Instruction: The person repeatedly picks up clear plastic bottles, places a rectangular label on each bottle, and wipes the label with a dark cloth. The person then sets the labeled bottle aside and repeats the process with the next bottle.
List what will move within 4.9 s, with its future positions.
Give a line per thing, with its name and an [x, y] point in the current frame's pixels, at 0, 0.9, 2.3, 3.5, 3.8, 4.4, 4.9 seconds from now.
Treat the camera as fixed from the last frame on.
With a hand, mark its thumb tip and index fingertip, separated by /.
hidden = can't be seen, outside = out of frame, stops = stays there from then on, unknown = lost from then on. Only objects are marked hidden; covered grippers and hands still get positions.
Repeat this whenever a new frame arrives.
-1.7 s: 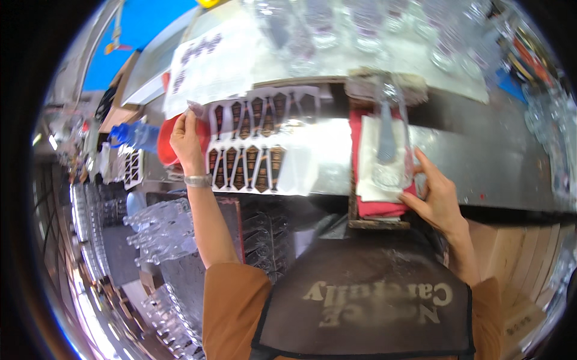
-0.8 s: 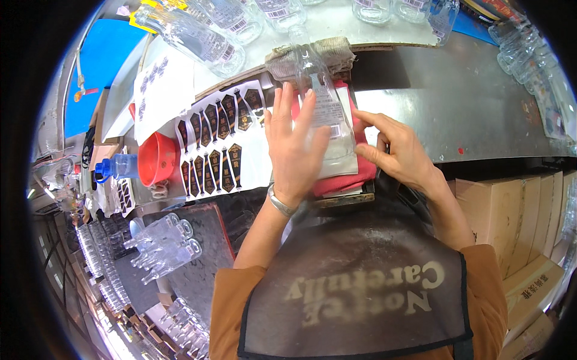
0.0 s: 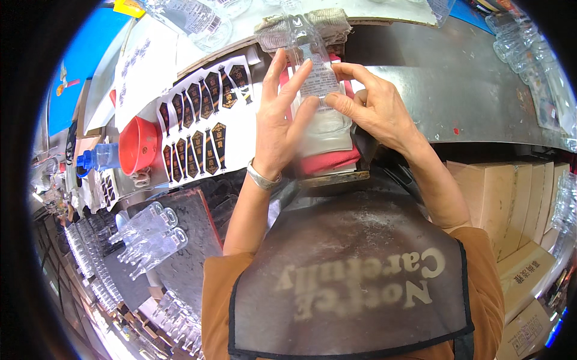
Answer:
flat black wiping pad: [362, 142] [366, 133] [344, 27] [351, 37] [347, 79] [316, 13] hidden
left hand: [315, 101]/[310, 64] [313, 98]/[305, 59] [326, 118]/[288, 62] [321, 142]/[264, 84] [327, 141]/[268, 84] [341, 137]/[263, 85] [295, 123]/[256, 79]
right hand: [329, 97]/[334, 67] [331, 91]/[334, 69] [346, 46]/[337, 27] [349, 62]/[342, 48] [358, 94]/[347, 74] [320, 60]/[307, 47] [355, 135]/[342, 120]

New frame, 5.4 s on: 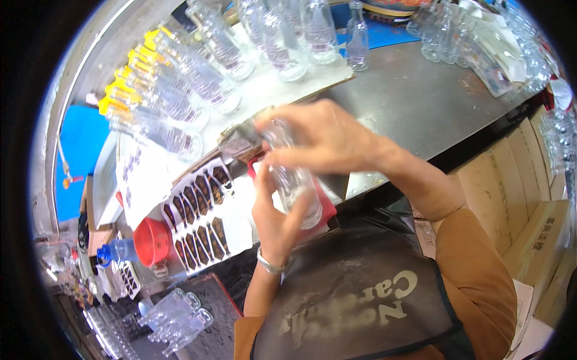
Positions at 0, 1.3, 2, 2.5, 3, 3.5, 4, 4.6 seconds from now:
clear bottle: [292, 175] [366, 65] stops
clear bottle: hidden [426, 20] [376, 129] [277, 169] [272, 174] [277, 171] [278, 168] [285, 162]
black tie-shaped label: [217, 234] [217, 234] [217, 234] [217, 234] [217, 234] [217, 234] [217, 234] [231, 225]
flat black wiping pad: hidden hidden [417, 120] [326, 202] hidden hidden hidden [351, 197]
left hand: [305, 190]/[266, 156] [311, 177]/[292, 146] [327, 193]/[301, 149] [267, 179]/[249, 158] [261, 202]/[239, 178] [285, 201]/[264, 178] [282, 198]/[261, 173] [256, 232]/[235, 221]
right hand: [277, 152]/[268, 116] outside [378, 79]/[372, 62] [295, 169]/[289, 146] [302, 197]/[296, 173] [304, 193]/[300, 164] [300, 197]/[296, 164] [331, 155]/[323, 141]

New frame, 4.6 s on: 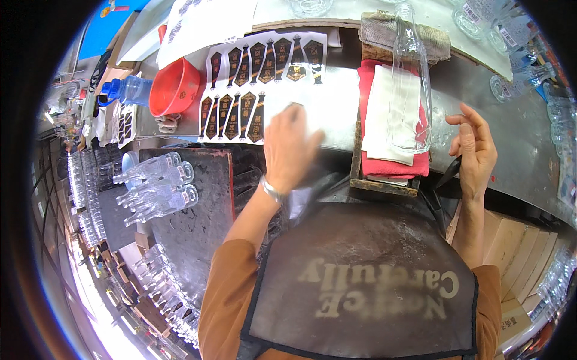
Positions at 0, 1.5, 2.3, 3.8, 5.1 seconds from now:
clear bottle: [410, 90] [400, 96] stops
black tie-shaped label: [294, 109] [412, 108] [412, 101] [411, 101] [413, 105]
flat black wiping pad: [448, 173] [432, 162] [433, 159] [434, 172] [439, 142]
left hand: [315, 133]/[301, 108] [405, 93]/[419, 58] [405, 96]/[396, 45] [394, 91]/[383, 44] [398, 94]/[403, 53]
right hand: [462, 123]/[460, 105] [415, 110]/[423, 82] [418, 110]/[422, 82] [420, 118]/[415, 101] [433, 98]/[419, 59]

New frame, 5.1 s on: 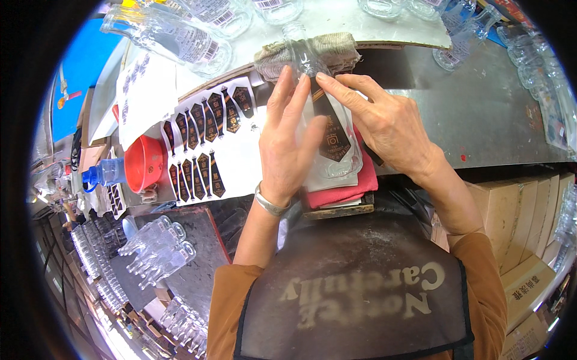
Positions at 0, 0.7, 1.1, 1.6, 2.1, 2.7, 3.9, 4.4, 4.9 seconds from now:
flat black wiping pad: [373, 155] hidden hidden [391, 92] [333, 49] [324, 43] [306, 79] [339, 56] [363, 142]
left hand: [319, 119]/[306, 78] [318, 118]/[301, 74] [321, 120]/[310, 78] [323, 120]/[311, 79] [326, 118]/[313, 77] [325, 120]/[313, 79] [345, 178]/[288, 111] [340, 174]/[283, 112] [335, 172]/[286, 112]
right hand: [358, 107]/[323, 77] [359, 126]/[331, 99] [359, 129]/[332, 105] [401, 64]/[386, 64] [335, 42]/[318, 23] [325, 39]/[309, 19] [320, 79]/[292, 68] [337, 89]/[320, 74] [371, 140]/[361, 131]

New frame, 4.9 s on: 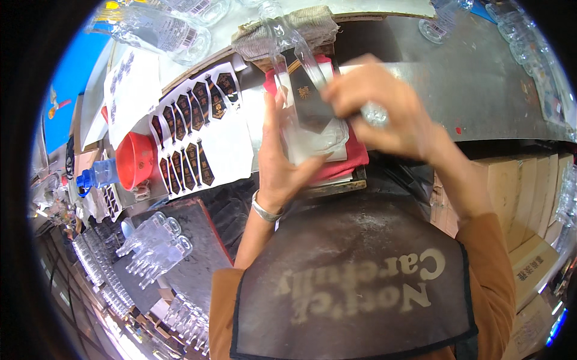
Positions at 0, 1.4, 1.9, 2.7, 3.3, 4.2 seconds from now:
black tie-shaped label: [308, 101] [311, 101] [315, 102] [324, 102] [320, 111] [316, 100]
flat black wiping pad: [347, 112] [350, 107] [371, 94] [329, 94] [287, 98] [285, 45]
left hand: [323, 150]/[266, 91] [270, 47]/[295, 55] [279, 49]/[296, 59] [341, 152]/[270, 81] [338, 155]/[264, 90] [337, 155]/[267, 90]
right hand: [356, 111]/[343, 100] [325, 63]/[292, 41] [356, 39]/[334, 34] [305, 62]/[271, 55] [329, 112]/[305, 104] [296, 45]/[272, 27]

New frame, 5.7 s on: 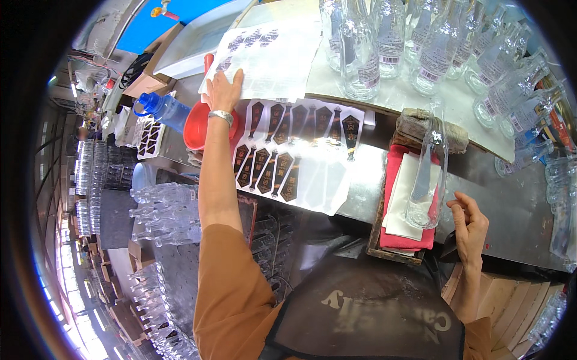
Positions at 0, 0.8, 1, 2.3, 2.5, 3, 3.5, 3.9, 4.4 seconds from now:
clear barcode label: hidden [255, 92] [372, 133] [426, 180] [426, 180] [426, 180] [426, 179] [430, 184] [424, 182]
flat black wiping pad: [451, 248] hidden hidden [442, 226] [440, 229] [437, 228] [436, 227] [465, 192] hidden
left hand: [243, 72]/[218, 69] [250, 100]/[252, 90] [371, 151]/[373, 114] [418, 189]/[426, 158] [419, 191]/[427, 161] [422, 194]/[427, 161] [420, 192]/[426, 161] [422, 193]/[427, 161] [412, 222]/[404, 163]
right hand: [456, 206]/[458, 195] [423, 224]/[439, 196] [422, 225]/[437, 198] [440, 177]/[433, 165] [436, 184]/[433, 168] [431, 187]/[433, 168] [431, 186]/[433, 167] [479, 173]/[466, 169] [437, 218]/[434, 212]

